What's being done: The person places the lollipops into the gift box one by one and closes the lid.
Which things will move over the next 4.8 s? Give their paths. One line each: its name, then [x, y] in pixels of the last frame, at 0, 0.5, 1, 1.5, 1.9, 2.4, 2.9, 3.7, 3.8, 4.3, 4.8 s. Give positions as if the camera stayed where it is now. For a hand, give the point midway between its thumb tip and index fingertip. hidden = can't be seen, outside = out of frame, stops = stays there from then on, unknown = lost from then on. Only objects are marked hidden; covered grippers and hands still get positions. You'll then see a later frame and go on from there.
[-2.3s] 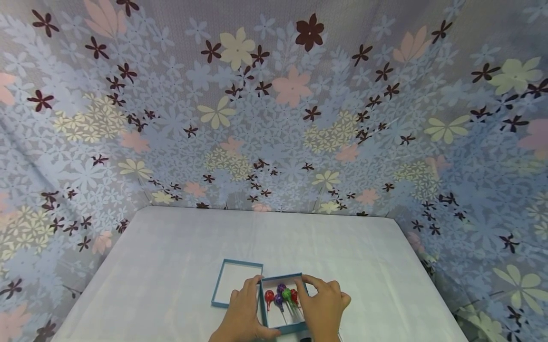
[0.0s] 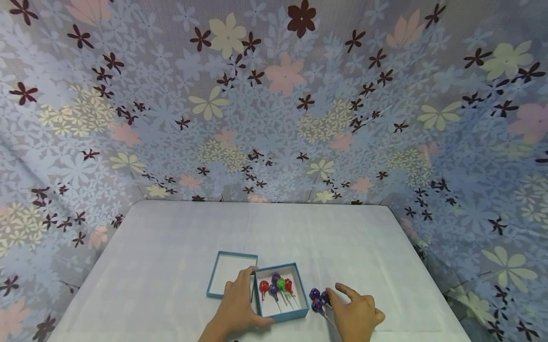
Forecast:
purple lollipop: [325, 297] [325, 297] [325, 297] [326, 296] [326, 296] [326, 297] [324, 289] [294, 277] [288, 278] [271, 282] [262, 285]
right hand: [340, 286] [336, 291] [336, 292] [333, 294] [334, 297] [335, 296] [333, 288] [300, 275] [295, 276] [277, 281] [270, 284]

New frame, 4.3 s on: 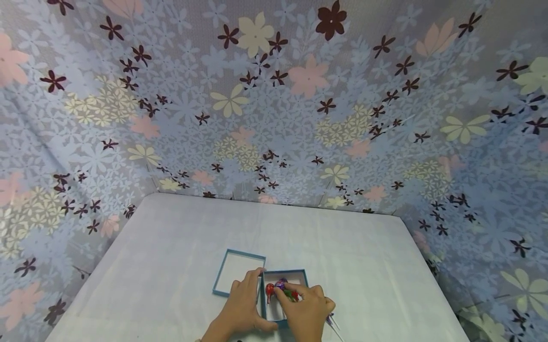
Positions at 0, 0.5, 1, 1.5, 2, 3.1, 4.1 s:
right hand: [286, 285] [280, 287] stops

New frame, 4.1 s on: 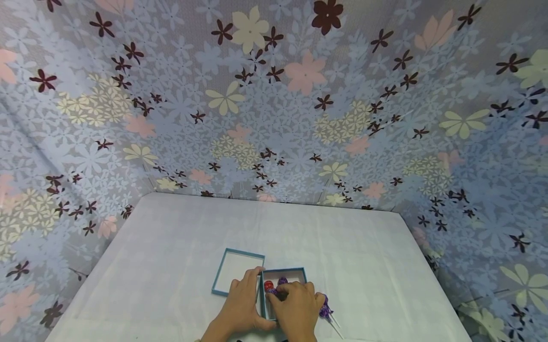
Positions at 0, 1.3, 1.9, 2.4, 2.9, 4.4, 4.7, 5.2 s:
purple lollipop: [324, 311] hidden hidden hidden hidden [324, 310] [324, 309] [325, 297]
right hand: [278, 289] [320, 283] [328, 292] [329, 300] [331, 301] [333, 313] [332, 312] [332, 298]

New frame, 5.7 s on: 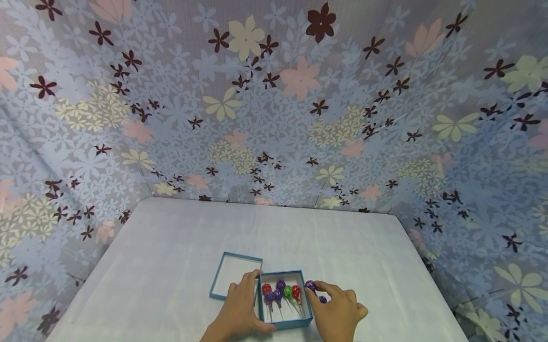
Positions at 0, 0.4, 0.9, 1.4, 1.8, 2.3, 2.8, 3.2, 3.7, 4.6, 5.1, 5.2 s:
purple lollipop: [310, 286] [299, 284] [291, 286] [288, 287] [286, 289] [285, 290] [284, 292] [282, 295] stops
right hand: [318, 285] [305, 284] [297, 285] [295, 288] [293, 290] [292, 291] [292, 293] [291, 296] [291, 297] [291, 296] [303, 282] [307, 281]

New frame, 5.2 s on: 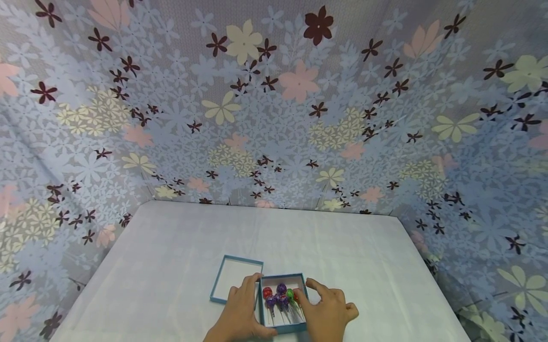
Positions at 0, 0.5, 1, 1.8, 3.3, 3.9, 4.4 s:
purple lollipop: hidden hidden [325, 303] [324, 304] [323, 305] [322, 297] [320, 292]
right hand: [308, 284] [328, 285] [332, 296] [330, 301] [332, 307] [329, 300] [328, 294]

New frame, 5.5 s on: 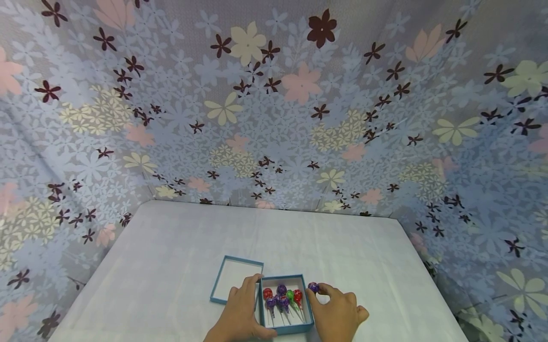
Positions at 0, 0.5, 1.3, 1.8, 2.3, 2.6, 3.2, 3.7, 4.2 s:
purple lollipop: [313, 288] [305, 286] [292, 290] [288, 293] stops
right hand: [321, 289] [312, 286] [299, 291] [295, 295] [296, 296] [296, 296] [294, 296] [295, 297] [290, 285]

